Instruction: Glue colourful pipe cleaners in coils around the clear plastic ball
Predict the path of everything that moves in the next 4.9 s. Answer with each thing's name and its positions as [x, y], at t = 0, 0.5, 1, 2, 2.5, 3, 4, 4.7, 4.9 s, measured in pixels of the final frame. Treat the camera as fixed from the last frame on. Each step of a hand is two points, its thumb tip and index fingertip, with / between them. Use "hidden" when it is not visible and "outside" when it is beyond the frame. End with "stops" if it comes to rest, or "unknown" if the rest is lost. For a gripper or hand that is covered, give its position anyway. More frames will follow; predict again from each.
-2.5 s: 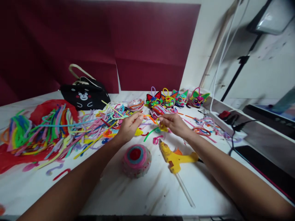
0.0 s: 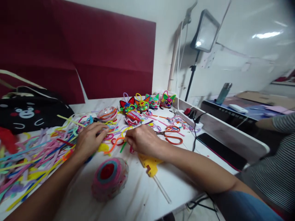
orange pipe cleaner: [117, 141] [121, 130] [123, 129] [123, 132] [124, 134] [125, 134] [130, 141] [126, 137] [126, 138]
bunch of long orange and pink pipe cleaners: [161, 119] [161, 119] [161, 119] [156, 114] [154, 106] [155, 106] [157, 105] [95, 117] [55, 120]
left hand: [110, 130]/[110, 130] [118, 132]/[114, 134] [117, 132]/[112, 134] [114, 133]/[114, 134] [117, 135]/[117, 136] [117, 134]/[117, 137] [123, 134]/[124, 135] [123, 137]/[122, 132] [122, 136]/[121, 131]
right hand: [128, 138]/[129, 142] [129, 129]/[129, 131] [135, 128]/[134, 128] [159, 119]/[160, 116] [158, 110]/[159, 107] unknown

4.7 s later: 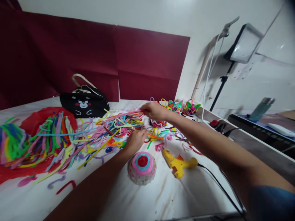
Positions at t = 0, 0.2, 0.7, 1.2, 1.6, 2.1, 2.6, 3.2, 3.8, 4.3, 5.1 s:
orange pipe cleaner: [151, 136] [152, 136] [155, 134] [157, 132] [160, 135] [159, 135] [160, 135] [158, 135] [157, 134] [156, 134] [162, 128]
bunch of long orange and pink pipe cleaners: [127, 114] [101, 112] [99, 126] stops
left hand: [149, 135]/[148, 130] [149, 134]/[148, 129] [153, 131]/[154, 130] [151, 131]/[153, 133] [147, 132]/[151, 132] [146, 132]/[148, 132] [147, 133]/[148, 132] [145, 131]/[145, 132] [144, 132]/[145, 133] [142, 130]/[142, 133] [149, 129]/[145, 130]
right hand: [144, 111]/[139, 113] [123, 105]/[116, 99] [158, 137]/[156, 136] [166, 135]/[164, 137] [173, 138]/[171, 141] [176, 141]/[171, 141] [178, 141]/[173, 141] [177, 138]/[174, 142] [175, 137]/[173, 139] [175, 139]/[172, 142] [182, 133]/[179, 133]

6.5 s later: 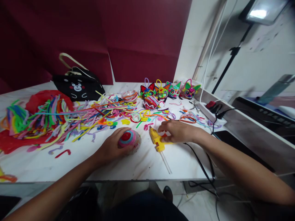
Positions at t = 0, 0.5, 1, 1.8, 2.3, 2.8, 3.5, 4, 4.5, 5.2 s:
clear plastic ball with red, blue and pink coils: [130, 141] [130, 141] [129, 141] [135, 116] [135, 121] stops
yellow hot glue gun: [159, 141] [159, 141] [157, 141] [160, 128] [158, 129] [158, 131] [159, 132] [159, 137] [158, 136] [157, 134]
left hand: [133, 145]/[132, 131] [132, 146]/[131, 132] [133, 145]/[130, 130] [135, 115]/[133, 105] [134, 121]/[132, 112] [136, 122]/[132, 112] stops
right hand: [164, 140]/[158, 135] [167, 146]/[162, 141] [163, 146]/[160, 139] [161, 133]/[160, 130] [157, 135]/[156, 131] [158, 137]/[155, 133] [160, 141]/[155, 132] [160, 144]/[154, 136] [159, 144]/[153, 137] [159, 144]/[155, 138]

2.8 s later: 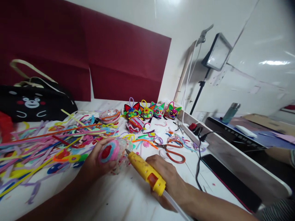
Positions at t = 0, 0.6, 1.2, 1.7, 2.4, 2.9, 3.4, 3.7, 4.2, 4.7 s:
yellow hot glue gun: [147, 173] [151, 174] [151, 181] [150, 180] [148, 178] [147, 177] [148, 179] [153, 179] stops
left hand: [117, 157]/[113, 140] [118, 158]/[113, 140] [120, 163]/[115, 141] [119, 161]/[114, 142] [119, 159]/[114, 141] [120, 159]/[114, 140] [120, 160]/[115, 141] [120, 163]/[115, 142] stops
right hand: [148, 181]/[144, 175] [150, 186]/[144, 174] [150, 193]/[142, 180] [150, 193]/[141, 181] [150, 193]/[144, 183] [151, 194]/[144, 186] [151, 197]/[144, 186] [153, 196]/[146, 189] [151, 192]/[153, 192] [149, 191]/[154, 191]

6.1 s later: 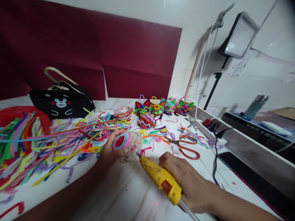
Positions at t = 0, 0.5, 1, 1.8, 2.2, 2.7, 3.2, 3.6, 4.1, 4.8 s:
orange pipe cleaner: [157, 136] [157, 136] [157, 136] [148, 139] [144, 140] [141, 134] [138, 143] [140, 143] [142, 144] [139, 148]
clear plastic ball with red, blue and pink coils: [126, 145] [126, 143] [120, 138] [123, 142] [124, 142] [127, 144] [127, 146] [128, 147] stops
yellow hot glue gun: [161, 179] [157, 197] stops
left hand: [128, 147]/[125, 133] [127, 145]/[123, 131] [122, 138]/[117, 126] [124, 142]/[120, 129] [125, 142]/[121, 129] [128, 147]/[124, 131] [130, 149]/[126, 132] [131, 151]/[127, 134] stops
right hand: [162, 185]/[162, 179] [169, 203]/[156, 194] [158, 145]/[152, 142] [146, 147]/[145, 141] [147, 139]/[147, 138] [143, 134]/[145, 136] [134, 145]/[141, 144] [136, 145]/[142, 146] [140, 145]/[141, 149] [138, 148]/[139, 151]

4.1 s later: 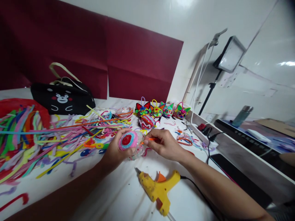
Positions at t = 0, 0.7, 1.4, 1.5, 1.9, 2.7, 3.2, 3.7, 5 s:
orange pipe cleaner: [149, 139] [148, 142] [147, 143] [147, 143] [148, 143] [150, 145] [148, 145] [147, 145] [150, 143]
clear plastic ball with red, blue and pink coils: [131, 144] [133, 146] [133, 146] [133, 146] [133, 147] [133, 149] [134, 149] [134, 152] [132, 149]
left hand: [134, 147]/[130, 131] [135, 149]/[131, 133] [135, 151]/[133, 135] [136, 152]/[133, 135] [137, 150]/[133, 135] [138, 152]/[135, 138] [139, 151]/[135, 138] [140, 155]/[137, 140] [138, 149]/[134, 137]
right hand: [145, 142]/[145, 145] [143, 144]/[143, 147] [141, 147]/[141, 149] [140, 148]/[141, 149] [140, 148]/[141, 150] [141, 152]/[142, 152] [141, 148]/[142, 151] stops

